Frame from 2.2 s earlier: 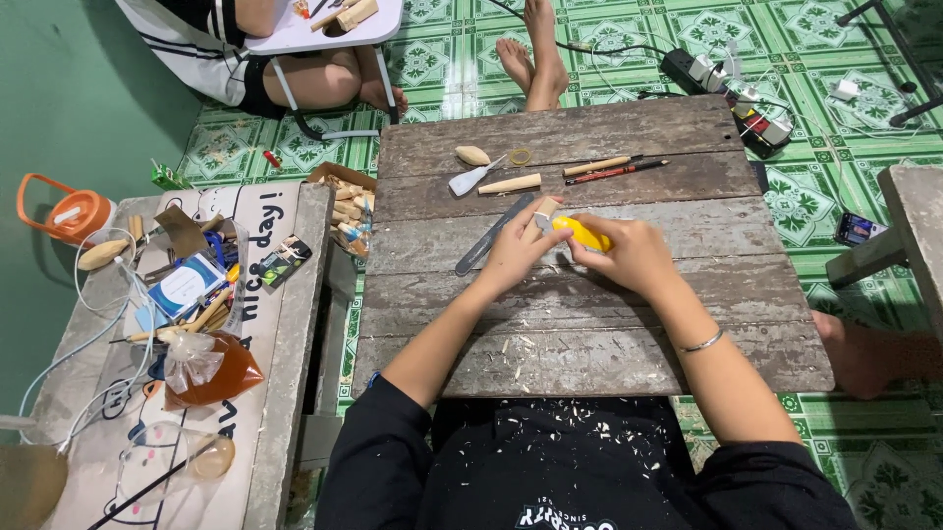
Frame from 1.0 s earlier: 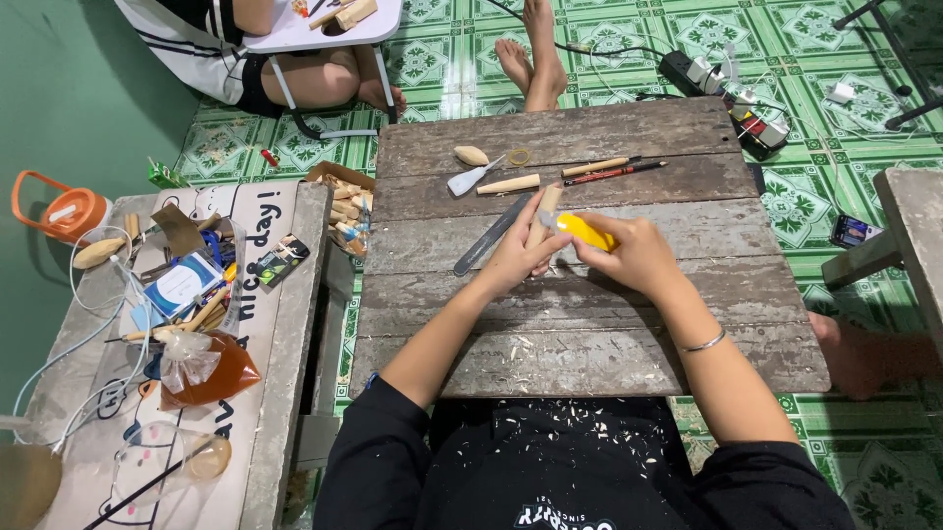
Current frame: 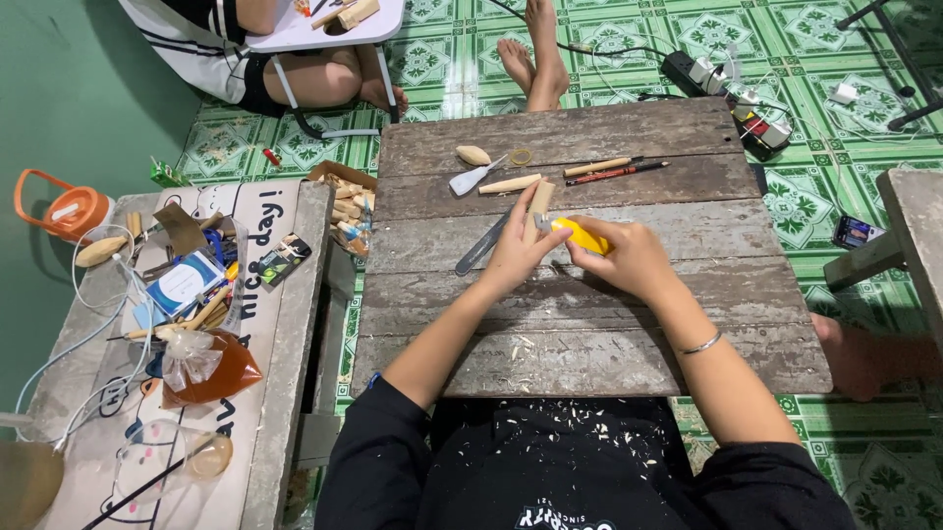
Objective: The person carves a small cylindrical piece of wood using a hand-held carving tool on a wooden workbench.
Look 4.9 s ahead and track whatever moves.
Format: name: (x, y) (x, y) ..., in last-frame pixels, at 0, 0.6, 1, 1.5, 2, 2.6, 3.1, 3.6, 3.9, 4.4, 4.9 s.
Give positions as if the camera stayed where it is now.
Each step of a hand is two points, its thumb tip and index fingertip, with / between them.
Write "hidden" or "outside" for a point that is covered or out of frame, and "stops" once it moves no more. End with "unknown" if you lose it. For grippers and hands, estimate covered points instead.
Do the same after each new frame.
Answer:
left hand: (569, 233)/(541, 178) (572, 231)/(552, 188) (572, 242)/(553, 183) (564, 229)/(544, 187) (569, 236)/(565, 191) (571, 242)/(561, 185) (570, 237)/(558, 187) (573, 232)/(555, 187) (572, 233)/(548, 181) (572, 239)/(554, 194) (562, 223)/(548, 181)

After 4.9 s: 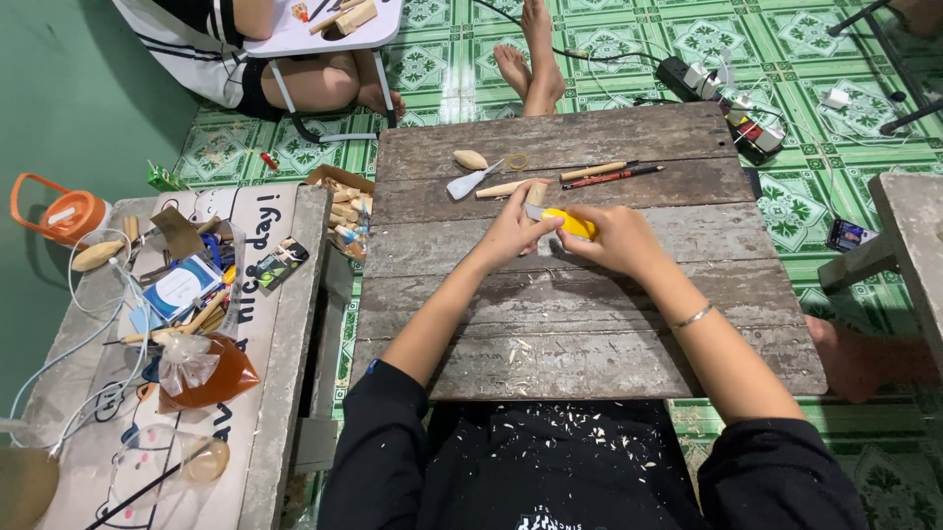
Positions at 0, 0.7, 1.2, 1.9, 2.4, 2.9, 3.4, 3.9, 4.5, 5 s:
left hand: (559, 221)/(546, 179) (563, 225)/(557, 197) (564, 226)/(555, 198) (563, 222)/(557, 196) (573, 227)/(545, 227) (567, 229)/(547, 223) (572, 228)/(553, 221) (567, 221)/(544, 230) stops

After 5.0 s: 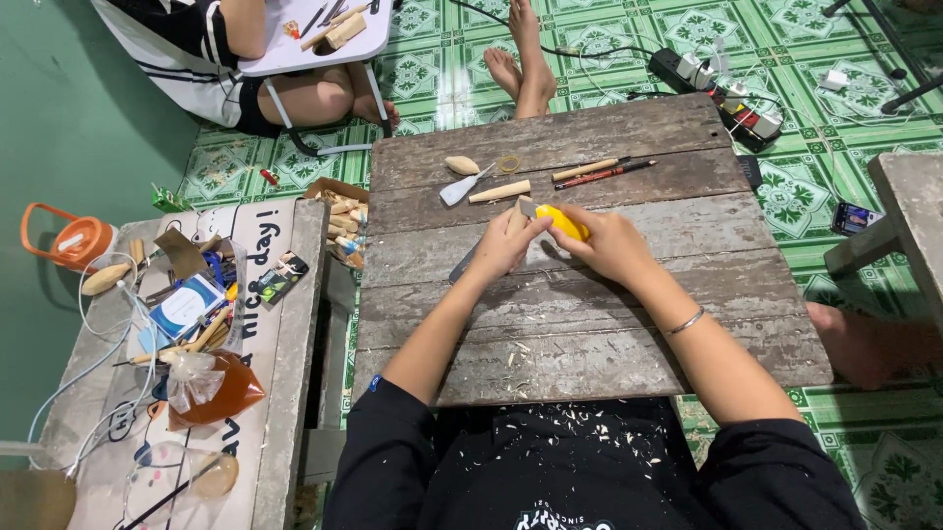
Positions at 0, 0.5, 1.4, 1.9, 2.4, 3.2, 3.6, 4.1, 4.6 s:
yellow utility knife: (558, 222) (577, 196) (553, 221) (563, 201) (589, 221) (566, 232) stops
cylindrical piece of wood: (517, 222) (514, 226) (514, 218) (515, 213) (521, 222) (540, 217) stops
left hand: (548, 217)/(527, 230) (518, 211)/(521, 199) (532, 213)/(521, 223) (538, 202)/(528, 221) (518, 215)/(521, 192) (569, 246)/(560, 195) (571, 237)/(550, 186) (571, 241)/(537, 182) (572, 236)/(547, 190)
right hand: (560, 235)/(558, 209) (574, 209)/(580, 182) (551, 232)/(551, 211) (563, 214)/(564, 191) (597, 212)/(593, 218) (573, 214)/(586, 234) (578, 209)/(587, 233) (571, 215)/(586, 237) (580, 206)/(590, 235)

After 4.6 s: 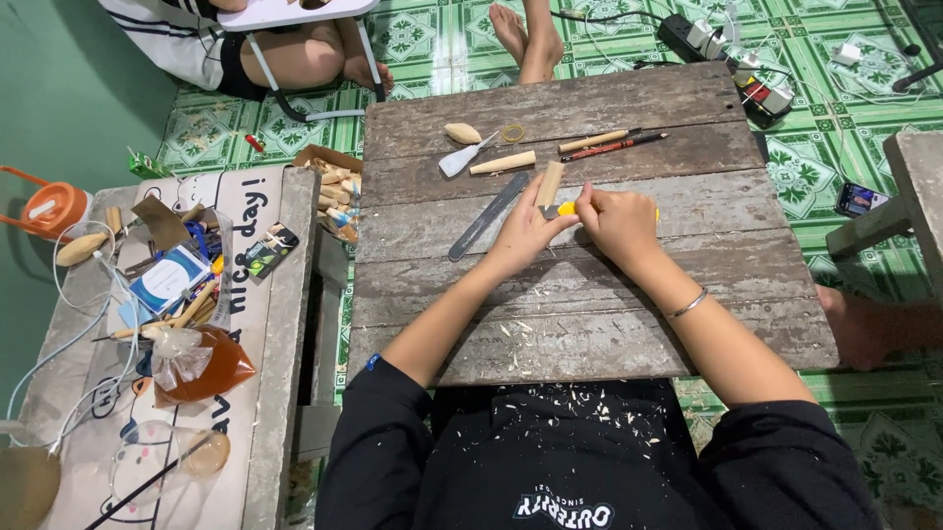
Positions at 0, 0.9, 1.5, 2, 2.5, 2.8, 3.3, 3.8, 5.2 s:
cylindrical piece of wood: (545, 193) (544, 192) (544, 192) (533, 193) (546, 197) (546, 196) (543, 196) (527, 185) (532, 189)
left hand: (578, 220)/(552, 171) (582, 217)/(542, 168) (584, 210)/(545, 173) (580, 207)/(537, 174) (581, 213)/(563, 200) (588, 210)/(557, 209) (583, 202)/(554, 210) (565, 192)/(542, 205) (563, 205)/(551, 190)
right hand: (586, 189)/(595, 219) (578, 189)/(595, 217) (587, 185)/(593, 215) (586, 179)/(590, 218) (584, 184)/(594, 221) (583, 184)/(593, 221) (586, 182)/(580, 218) (562, 217)/(569, 196) (567, 223)/(570, 197)

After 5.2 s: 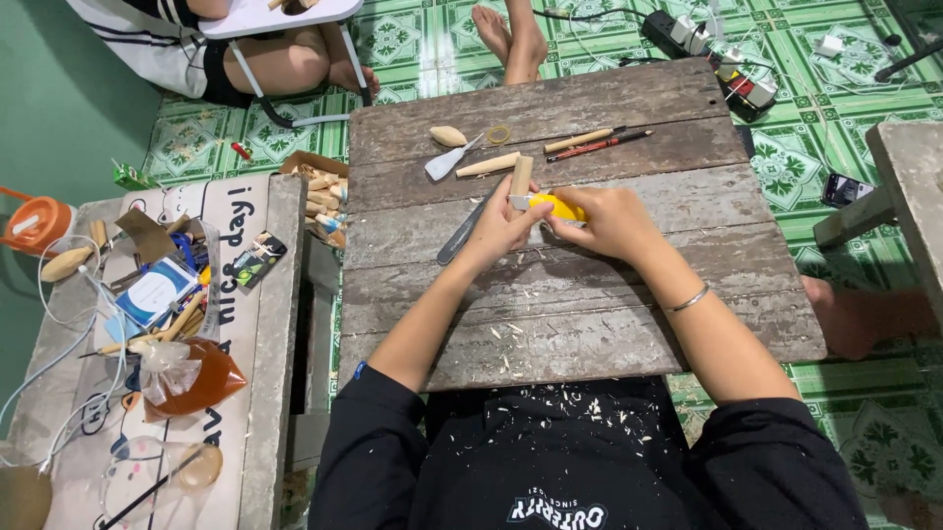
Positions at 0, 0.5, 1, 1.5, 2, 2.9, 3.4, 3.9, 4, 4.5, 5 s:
yellow utility knife: (554, 208) (555, 200) (555, 202) (566, 184) (577, 169) (555, 197) (558, 192) (556, 191) (556, 195) (551, 199) (549, 200)
left hand: (550, 203)/(538, 189) (549, 201)/(532, 205) (557, 199)/(535, 206) (516, 179)/(525, 177) (515, 178)/(505, 167) (514, 188)/(516, 163) (511, 190)/(512, 169) (517, 195)/(518, 164) (521, 200)/(521, 164) (523, 207)/(521, 166) (533, 204)/(517, 157)
right hand: (555, 222)/(557, 195) (552, 219)/(558, 191) (552, 218)/(561, 192) (559, 196)/(568, 174) (572, 175)/(573, 161) (551, 205)/(554, 196) (555, 200)/(560, 188) (554, 202)/(557, 184) (556, 204)/(559, 185) (552, 210)/(554, 194) (551, 212)/(553, 196)

